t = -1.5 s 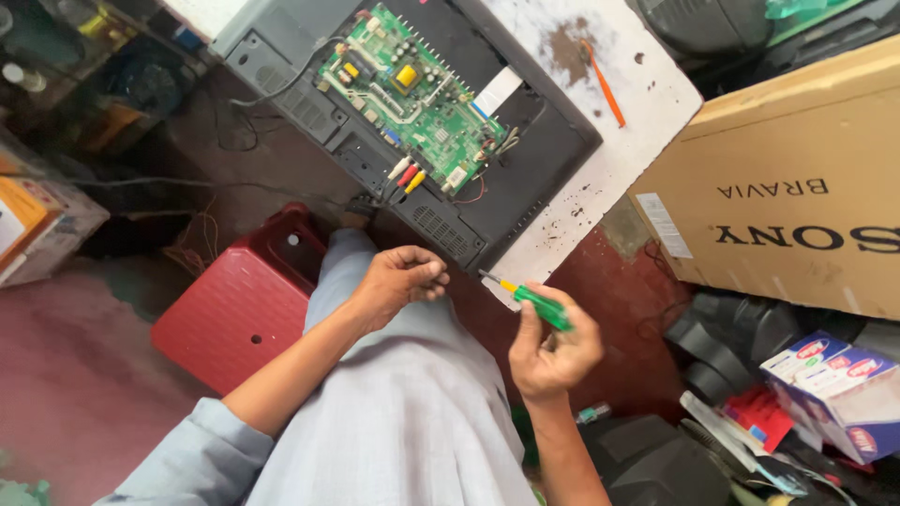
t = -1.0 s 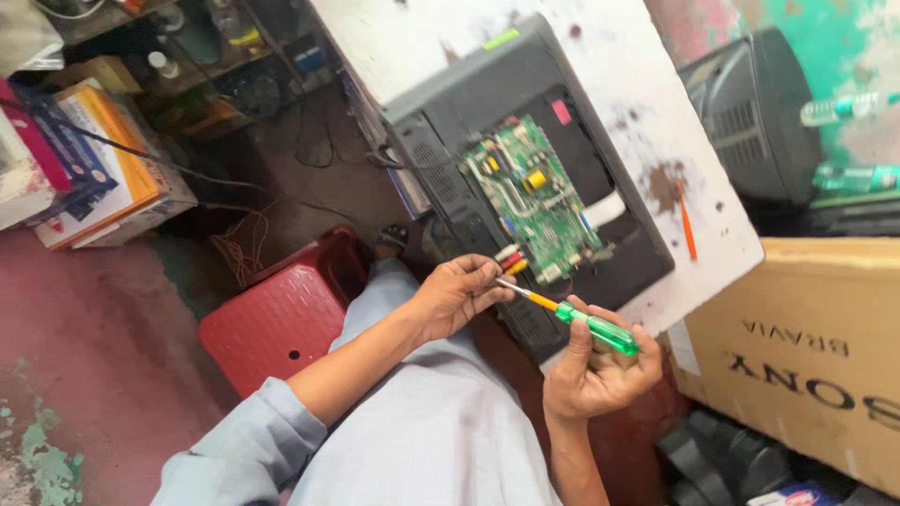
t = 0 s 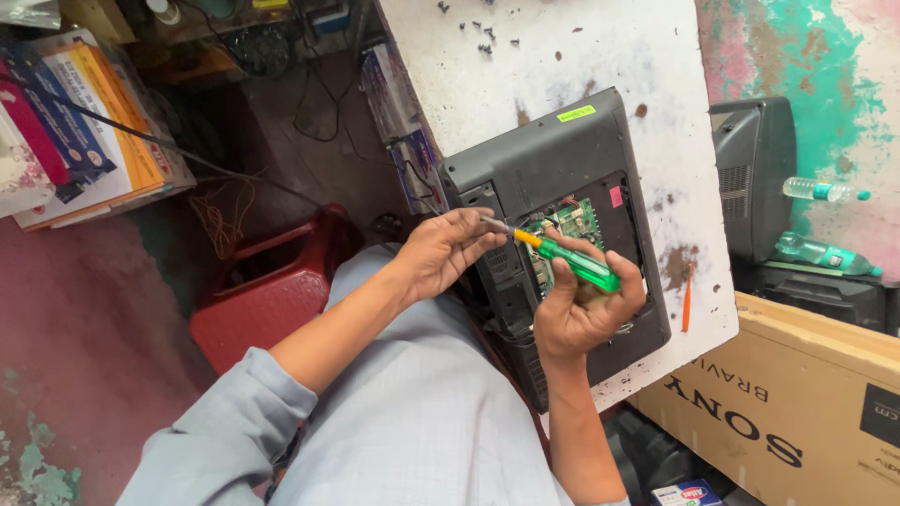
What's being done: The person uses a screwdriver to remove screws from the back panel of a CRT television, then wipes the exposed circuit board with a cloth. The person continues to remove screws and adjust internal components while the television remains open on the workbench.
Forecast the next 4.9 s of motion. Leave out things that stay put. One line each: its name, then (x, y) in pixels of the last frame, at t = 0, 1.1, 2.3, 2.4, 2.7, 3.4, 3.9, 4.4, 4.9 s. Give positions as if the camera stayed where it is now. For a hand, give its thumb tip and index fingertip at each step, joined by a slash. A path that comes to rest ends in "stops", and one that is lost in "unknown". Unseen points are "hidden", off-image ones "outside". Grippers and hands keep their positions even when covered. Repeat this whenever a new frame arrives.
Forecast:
green-handled screwdriver: (551, 250) (481, 178) (494, 169) (495, 171) (493, 167) (493, 167) (498, 160) (503, 161) (504, 153)
small black screw: (484, 219) (445, 165) (458, 161) (459, 160) (460, 158) (463, 161) (465, 158) hidden hidden
left hand: (470, 212)/(487, 218) (427, 207)/(433, 204) (419, 203)/(421, 203) (417, 204)/(421, 203) (416, 205)/(420, 204) (413, 203)/(415, 201) (429, 190)/(431, 184) stops
right hand: (556, 260)/(604, 254) (477, 181)/(498, 164) (500, 168)/(518, 159) (499, 166)/(521, 165) stops

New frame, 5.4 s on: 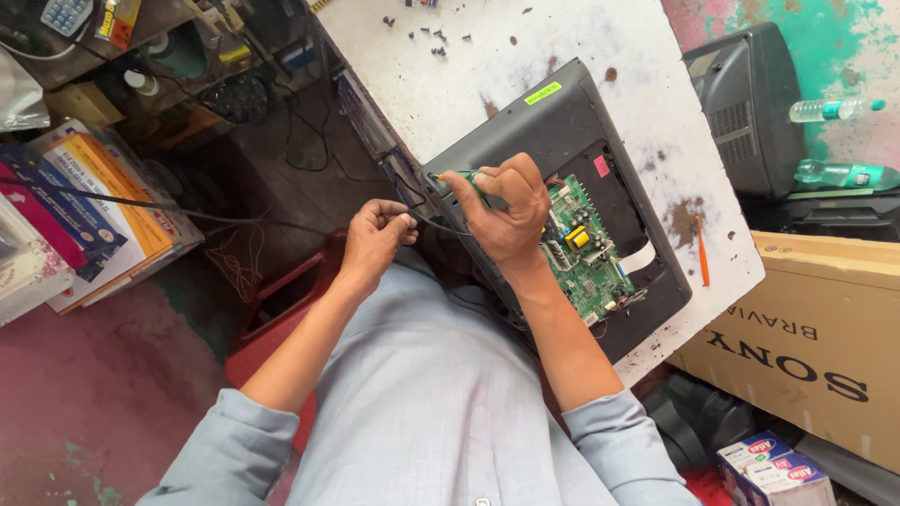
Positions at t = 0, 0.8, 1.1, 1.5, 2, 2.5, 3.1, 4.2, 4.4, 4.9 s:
green-handled screwdriver: (463, 179) (459, 174) (463, 179) (465, 178) (468, 180) (462, 170) (483, 169) (499, 83) (513, 88) (604, 128)
left hand: (405, 215)/(406, 209) (405, 215)/(405, 209) (405, 216)/(405, 210) (400, 220)/(400, 214) (400, 220)/(400, 214) (396, 222)/(397, 216) (402, 223)/(400, 215) (436, 102)/(441, 94) (442, 97)/(453, 83) (612, 315)/(625, 299)
right hand: (447, 175)/(480, 183) (454, 183)/(478, 185) (453, 182)/(477, 186) (456, 187)/(479, 192) (450, 175)/(475, 184) (450, 175)/(473, 180) (456, 173)/(473, 183) (630, 357)/(639, 352) (623, 340)/(656, 323) (639, 332)/(661, 306)

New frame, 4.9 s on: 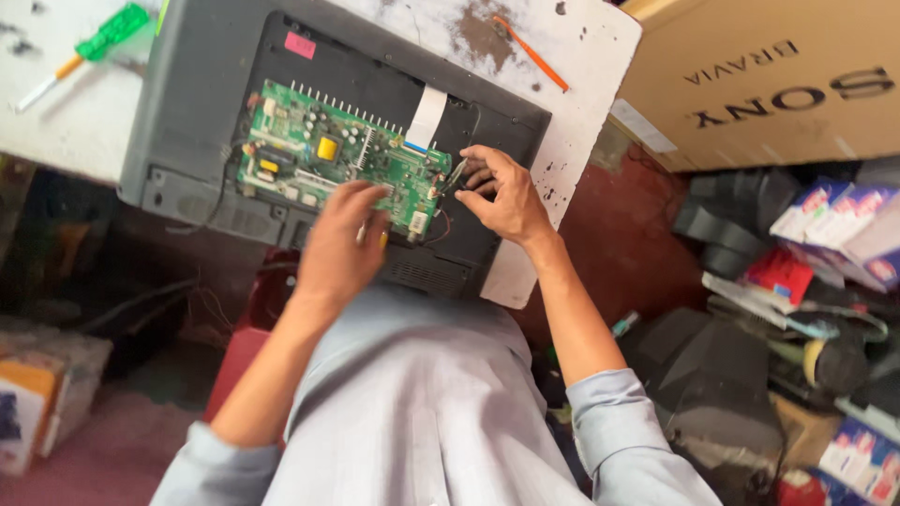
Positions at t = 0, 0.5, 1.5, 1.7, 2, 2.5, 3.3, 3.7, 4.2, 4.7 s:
thin bundle of circuit board wires: (458, 170) (466, 169) (451, 195) (445, 190) (445, 193) (453, 188) (451, 192) (458, 187) (453, 191) (445, 201)
left hand: (378, 213)/(378, 188) (458, 195)/(454, 158) (445, 211)/(433, 190) (451, 213)/(434, 187) (449, 206)/(433, 182) (444, 201)/(440, 181) (445, 195)/(442, 186) (447, 194)/(443, 178) (443, 206)/(440, 189) (446, 203)/(439, 191)
right hand: (461, 198)/(461, 155) (468, 200)/(465, 145) (456, 192)/(459, 177) (451, 187)/(452, 182) (443, 176)/(453, 186) (459, 177)/(451, 175) (454, 189)/(446, 185) (455, 181)/(451, 194) (453, 181)/(459, 200) (455, 188)/(441, 169)

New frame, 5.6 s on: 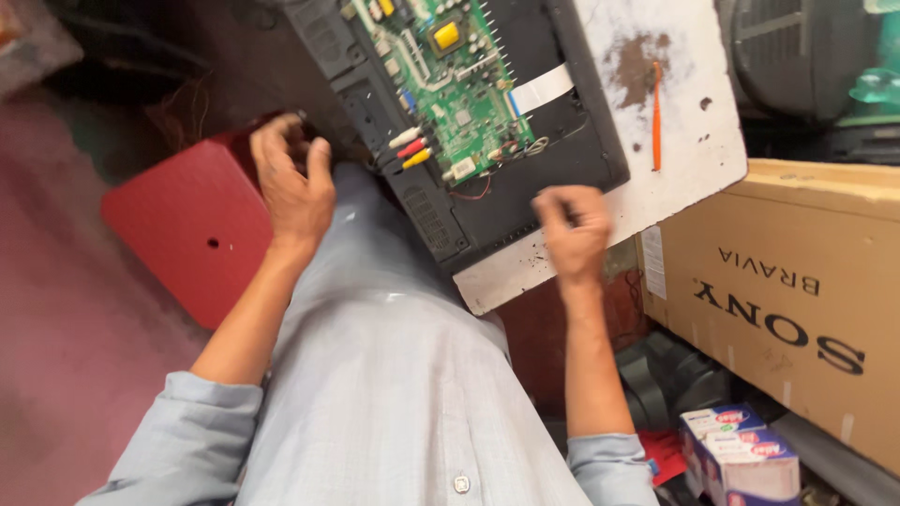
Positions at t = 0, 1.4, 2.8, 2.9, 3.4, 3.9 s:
left hand: (326, 144)/(289, 117) (456, 212)/(433, 196) (467, 240)/(441, 221) (457, 238)/(422, 242) (397, 177)/(447, 189) (326, 63)/(364, 53)
right hand: (542, 196)/(546, 193) (513, 214)/(523, 201) (549, 241)/(556, 236) (562, 244)/(570, 239) (334, 278)/(329, 216) (432, 153)/(439, 132)

